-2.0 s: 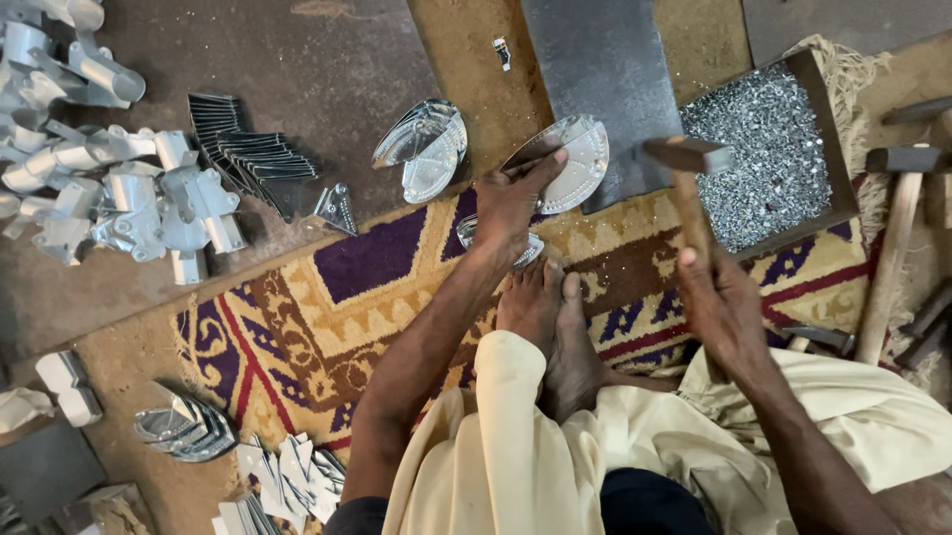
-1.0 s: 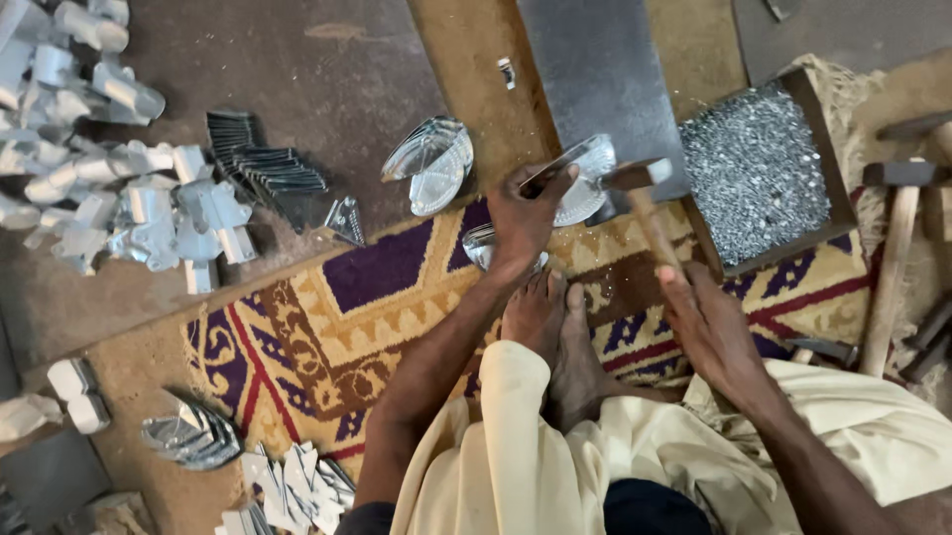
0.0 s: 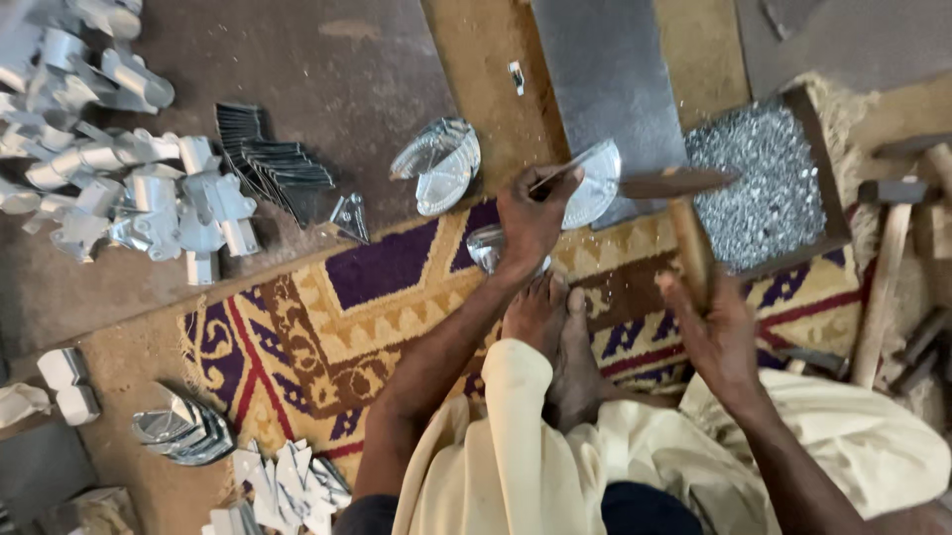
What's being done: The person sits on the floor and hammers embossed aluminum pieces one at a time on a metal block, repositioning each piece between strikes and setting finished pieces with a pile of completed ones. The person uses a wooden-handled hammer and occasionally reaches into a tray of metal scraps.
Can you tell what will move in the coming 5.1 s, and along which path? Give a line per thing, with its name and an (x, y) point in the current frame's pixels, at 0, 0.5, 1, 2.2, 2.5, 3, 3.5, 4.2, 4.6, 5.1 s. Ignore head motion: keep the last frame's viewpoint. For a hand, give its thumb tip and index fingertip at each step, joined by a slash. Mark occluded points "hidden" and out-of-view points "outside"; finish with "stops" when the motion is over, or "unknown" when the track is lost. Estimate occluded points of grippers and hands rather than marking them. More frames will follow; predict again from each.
wooden-handled hammer with long narrow head: (689, 238) (672, 234) (688, 226) (688, 226) (688, 226) (688, 226) (688, 226) (688, 234) (658, 239) (775, 249)
embossed aluminum corner piece: (586, 183) (587, 180) (557, 189) (558, 224) (555, 229) (587, 256) (556, 236) (574, 185) stops
left hand: (579, 175)/(571, 173) (579, 169)/(572, 169) (526, 180)/(529, 186) (538, 202)/(537, 211) (533, 206)/(531, 218) (567, 232)/(561, 226) (550, 239)/(556, 225) (569, 188)/(567, 187) (573, 183)/(564, 195) (574, 182)/(566, 186)
right hand: (671, 285)/(681, 280) (680, 287)/(683, 295) (728, 196)/(726, 195) (770, 228)/(787, 210) (760, 217)/(794, 188) (634, 276)/(617, 274) (649, 255)/(647, 244) (680, 278)/(686, 312) (664, 296)/(675, 309) (714, 311)/(703, 319)

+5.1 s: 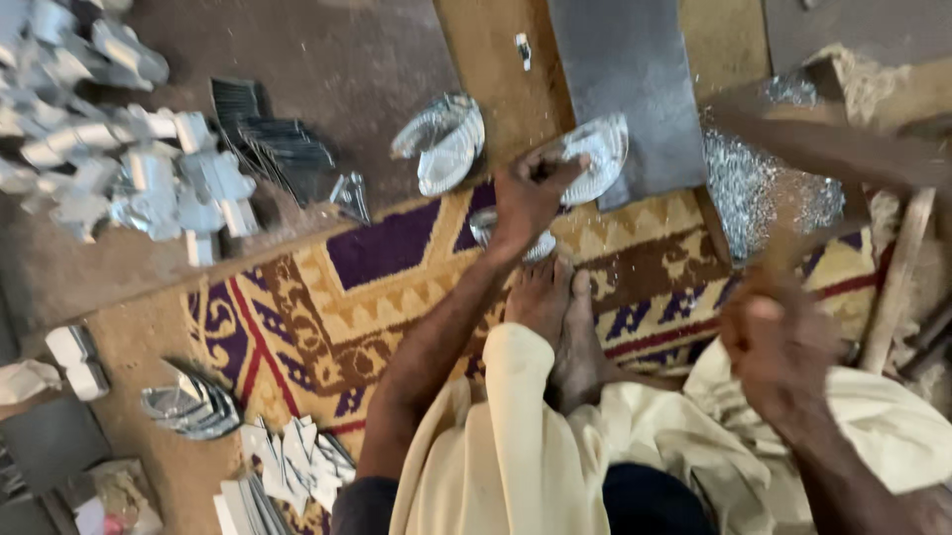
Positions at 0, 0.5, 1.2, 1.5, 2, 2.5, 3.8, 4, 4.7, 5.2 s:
wooden-handled hammer with long narrow head: (788, 230) (689, 210) (687, 202) (687, 202) (687, 202) (690, 206) (706, 226) (792, 232) (683, 205) (684, 211)
embossed aluminum corner piece: (588, 159) (567, 160) (543, 179) (555, 206) (555, 221) (583, 210) (600, 191) (601, 190) (447, 139) (447, 139)
left hand: (581, 160)/(573, 164) (557, 155)/(536, 170) (546, 194)/(540, 166) (536, 187)/(541, 188) (539, 190)/(539, 192) (568, 183)/(566, 186) (582, 169)/(575, 177) (583, 166)/(577, 174) (436, 140)/(415, 125) (498, 191)/(453, 148)
right hand: (722, 293)/(710, 302) (683, 262)/(672, 294) (750, 212)/(757, 211) (768, 215)/(776, 211) (642, 192)/(651, 186) (670, 248)/(689, 243) (685, 283)/(697, 295) (743, 290)/(732, 288) (680, 227)/(674, 259) (733, 220)/(738, 224)

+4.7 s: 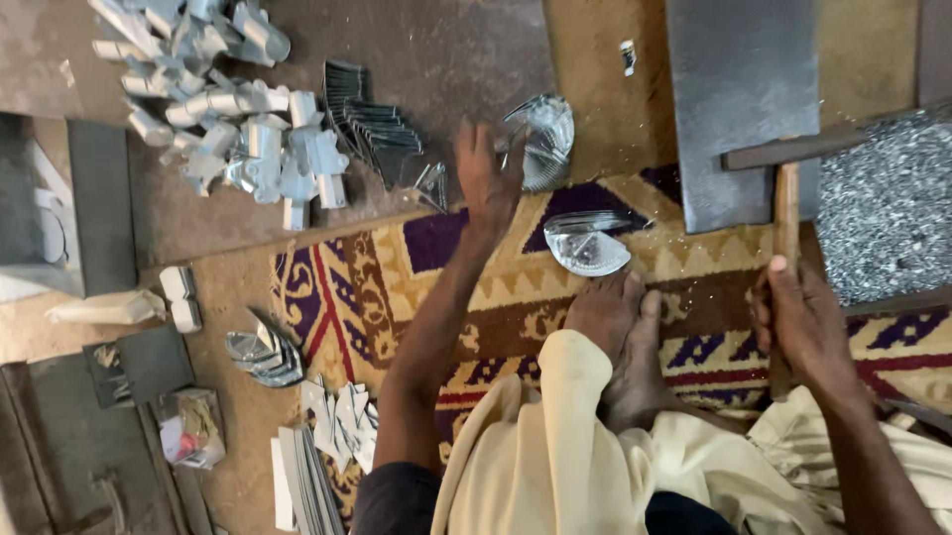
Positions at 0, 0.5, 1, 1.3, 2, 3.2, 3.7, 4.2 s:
wooden-handled hammer with long narrow head: (785, 235) (785, 242) (785, 242) (785, 242) (816, 239) (807, 254) (791, 267) (806, 250)
embossed aluminum corner piece: (588, 245) (588, 245) (593, 248) (592, 244) (686, 209) (687, 194) (690, 199) (600, 203)
left hand: (529, 138)/(511, 121) (582, 196)/(545, 148) (589, 277)/(573, 236) (565, 253)/(567, 243) (665, 194)/(660, 210) (671, 186)/(660, 197) (664, 191)/(650, 208) (599, 180)/(603, 171)
right hand: (779, 258)/(766, 292) (844, 259)/(848, 264) (885, 279)/(916, 242) (772, 228)/(821, 186) (797, 284)/(803, 303) (792, 326)/(793, 330) (775, 303)/(760, 305) (902, 170)/(930, 158)

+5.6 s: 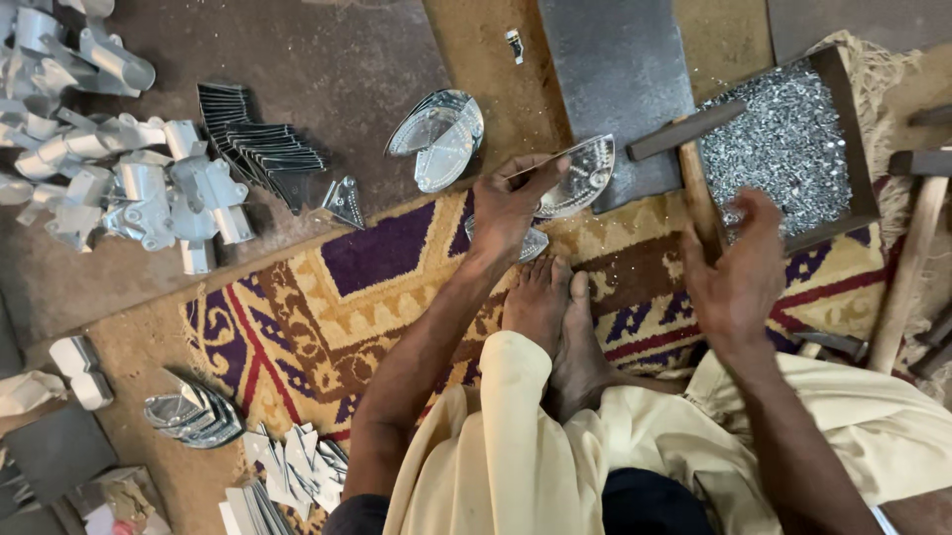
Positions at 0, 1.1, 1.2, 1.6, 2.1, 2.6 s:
wooden-handled hammer with long narrow head: (702, 211) (702, 230) (706, 227) (704, 231) (692, 212) (697, 219)
embossed aluminum corner piece: (574, 175) (593, 167) (595, 166) (595, 161) (547, 160) (558, 202)
left hand: (562, 164)/(557, 159) (583, 161)/(575, 159) (584, 158)/(576, 156) (585, 156)/(575, 154) (505, 164)/(510, 161) (530, 177)/(535, 178)
right hand: (683, 222)/(745, 193) (698, 258)/(711, 260) (690, 272)/(700, 259) (723, 275)/(703, 275) (718, 210)/(692, 232) (765, 190)/(779, 189)

